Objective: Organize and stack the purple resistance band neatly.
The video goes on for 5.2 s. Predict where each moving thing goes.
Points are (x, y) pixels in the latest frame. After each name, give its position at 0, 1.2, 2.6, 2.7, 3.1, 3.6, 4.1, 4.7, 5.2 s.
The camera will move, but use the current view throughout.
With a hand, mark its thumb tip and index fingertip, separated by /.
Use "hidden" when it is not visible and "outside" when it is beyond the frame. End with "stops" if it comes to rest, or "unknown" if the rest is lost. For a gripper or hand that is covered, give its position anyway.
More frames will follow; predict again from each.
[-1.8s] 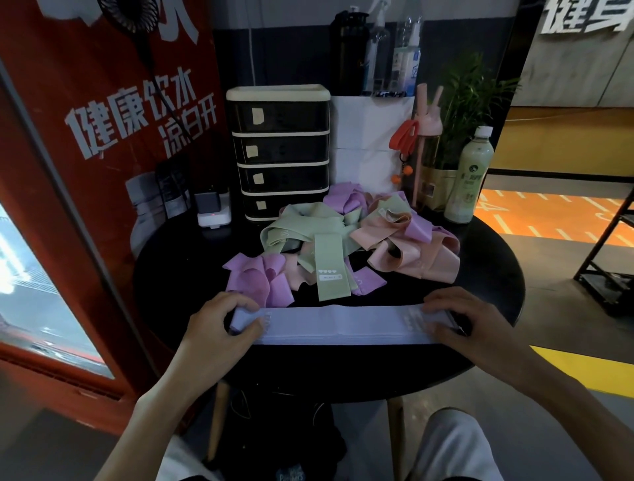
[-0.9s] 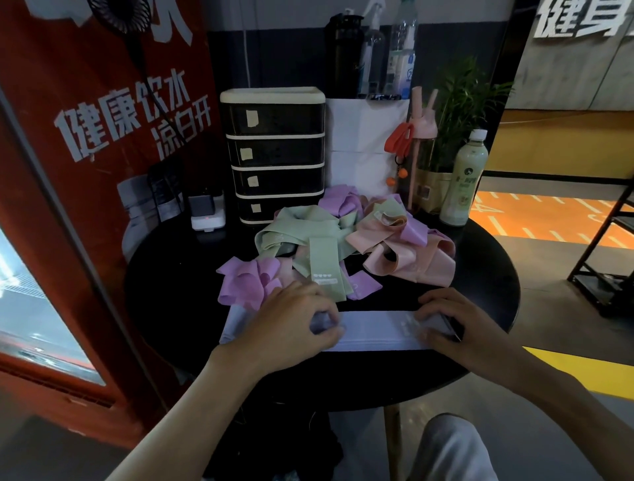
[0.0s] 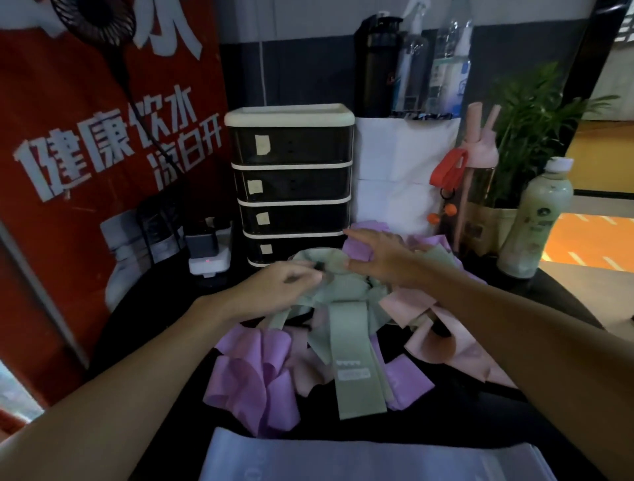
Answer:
bunch of green resistance bands: (342, 312) (354, 332) (364, 314) (362, 310) (363, 327) (357, 313) (360, 309) (377, 311) (378, 313)
crumpled violet resistance band: (363, 241) (384, 265) (350, 259) (328, 246) (300, 257) stops
bunch of pink resistance bands: (441, 332) (453, 340) (474, 341) (475, 340) (466, 340) (469, 343) (481, 347) (471, 339) (471, 339)
left hand: (320, 277)/(332, 278) (364, 292)/(340, 264) (335, 282)/(316, 262) (316, 263)/(301, 254) (372, 306)/(364, 271) (341, 317)/(331, 290) (337, 327)/(328, 296) (382, 307)/(379, 249) (378, 313)/(381, 251)
right hand: (341, 264)/(346, 231) (386, 284)/(408, 245) (418, 294)/(414, 299) (426, 284)/(424, 287) (384, 286)/(375, 247) (402, 292)/(419, 264) (426, 297)/(431, 272) (402, 283)/(386, 286) (407, 278)/(379, 266)

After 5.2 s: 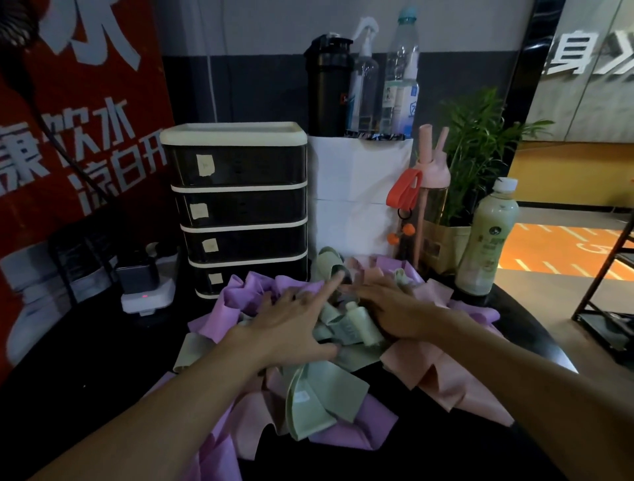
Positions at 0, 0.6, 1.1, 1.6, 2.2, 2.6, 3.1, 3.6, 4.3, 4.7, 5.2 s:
single lavender resistance band: hidden hidden hidden hidden hidden hidden hidden hidden (360, 271) (366, 266) (384, 260)
bunch of green resistance bands: (340, 347) (341, 343) (342, 343) (343, 345) (340, 346) (338, 346) (337, 345) (337, 344) (337, 344) (335, 349) (310, 393)
left hand: (340, 347)/(341, 277) (340, 345)/(331, 291) (339, 347)/(338, 298) (338, 348)/(351, 314) (338, 350)/(351, 313) (340, 349)/(350, 313) (337, 347)/(349, 312) (338, 346)/(349, 312) (335, 347)/(347, 310) (344, 308)/(349, 281) (378, 247)/(370, 222)
right hand: (370, 303)/(341, 292) (362, 308)/(347, 299) (368, 320)/(348, 296) (365, 306)/(341, 290) (348, 290)/(341, 289) (339, 292)/(345, 286) (347, 288)/(340, 289) (347, 289)/(345, 291) (365, 246)/(370, 258) (393, 237)/(391, 252) (403, 225)/(401, 234)

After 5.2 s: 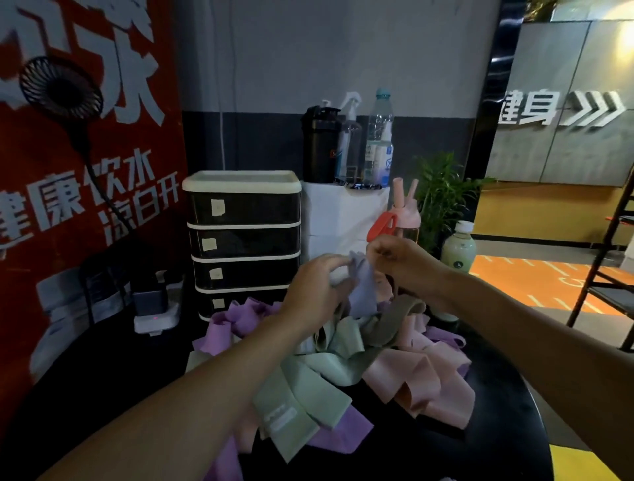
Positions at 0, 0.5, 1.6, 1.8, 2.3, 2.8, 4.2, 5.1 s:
single lavender resistance band: (362, 288) (350, 344) (339, 287) (343, 260) (336, 242) (309, 309) (238, 331) (222, 340)
left hand: (357, 277)/(351, 256) (351, 293)/(347, 284) (328, 259)/(335, 253) (334, 208)/(342, 199) (323, 168)/(325, 162) (288, 214)/(286, 211) (223, 223)/(222, 218) (144, 219)/(143, 216)
right hand: (376, 259)/(374, 266) (390, 276)/(389, 291) (344, 288)/(347, 261) (349, 241)/(357, 257) (332, 238)/(332, 227) (306, 360)/(308, 333) (263, 426)/(238, 423) (287, 412)/(311, 440)

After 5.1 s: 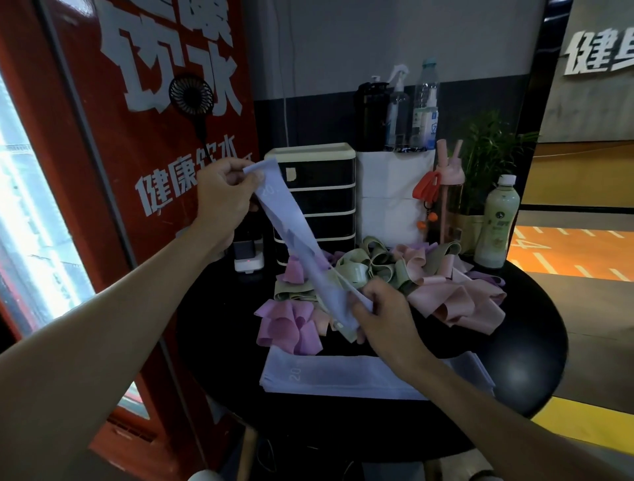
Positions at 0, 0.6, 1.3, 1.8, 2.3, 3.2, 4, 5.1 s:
single lavender resistance band: (309, 248) (309, 249) (319, 232) (323, 243) (325, 235) (323, 243) (334, 277) (375, 373)
left hand: (259, 173)/(260, 171) (251, 178)/(251, 177) (253, 180)/(250, 179) (262, 176)/(263, 173) (257, 187)/(254, 186) (252, 195)/(250, 195) (247, 231)/(243, 224) (276, 367)/(280, 372)
right hand: (351, 297)/(368, 310) (356, 304)/(372, 308) (384, 288)/(391, 296) (385, 299)/(377, 290) (399, 281)/(403, 274) (382, 288)/(393, 278) (428, 283)/(428, 284) (468, 362)/(464, 362)

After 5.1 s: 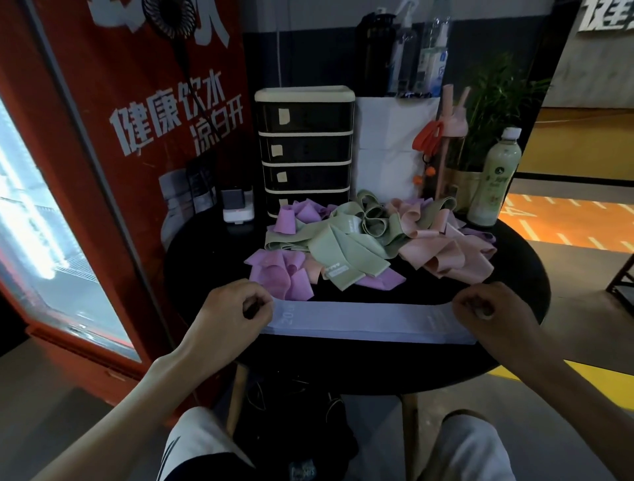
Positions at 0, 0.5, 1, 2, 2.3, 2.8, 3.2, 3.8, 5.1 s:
stack of lavender resistance bands: (365, 327) (365, 327) (365, 327) (365, 327) (365, 327) (365, 320) (366, 319) (364, 312) (370, 318)
bunch of green resistance bands: (339, 245) (339, 238) (334, 244) (369, 223) (375, 224) stops
crumpled violet resistance band: (300, 214) (312, 207) (311, 208) (310, 208) (305, 217) stops
left hand: (267, 309)/(271, 314) (315, 226)/(310, 208) (310, 228)/(310, 216) (312, 221)/(321, 215) (300, 255)/(308, 254) (292, 312)/(286, 308) (291, 315)/(284, 308) (289, 313)/(289, 306) (299, 272)/(289, 230)
right hand: (456, 308)/(452, 308) (355, 250)/(360, 232) (329, 245)/(333, 228) (376, 223)/(389, 193) (392, 268)/(391, 254) (429, 320)/(424, 293) (431, 319)/(432, 307) (432, 318)/(434, 297) (437, 325)/(445, 324)

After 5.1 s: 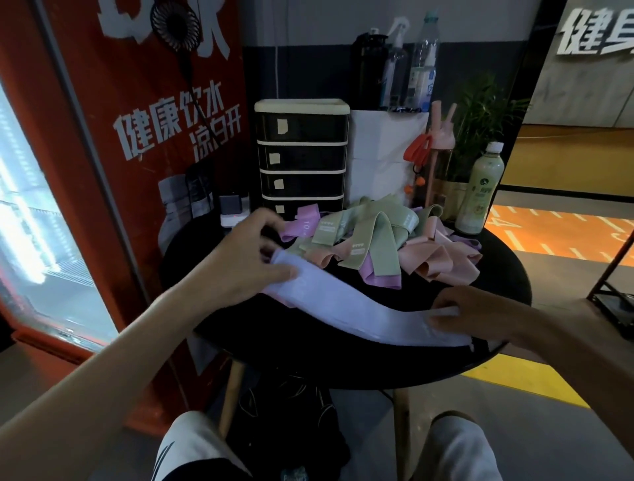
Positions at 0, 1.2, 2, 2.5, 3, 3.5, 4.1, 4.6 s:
stack of lavender resistance bands: (365, 317) (385, 227) (362, 174) (376, 313) (368, 326) stops
left hand: (298, 272)/(289, 232) (390, 161)/(371, 143) (359, 183)/(359, 190) (373, 341)/(375, 346) (356, 299)/(349, 290) (359, 309)/(346, 292) (360, 308)/(341, 290) (364, 312)/(343, 297)
right hand: (427, 324)/(434, 324) (394, 104)/(389, 125) (384, 73)/(378, 92) (389, 249)/(387, 267) (368, 273)/(365, 285) (357, 293)/(361, 276) (359, 300)/(352, 281) (367, 304)/(358, 286)

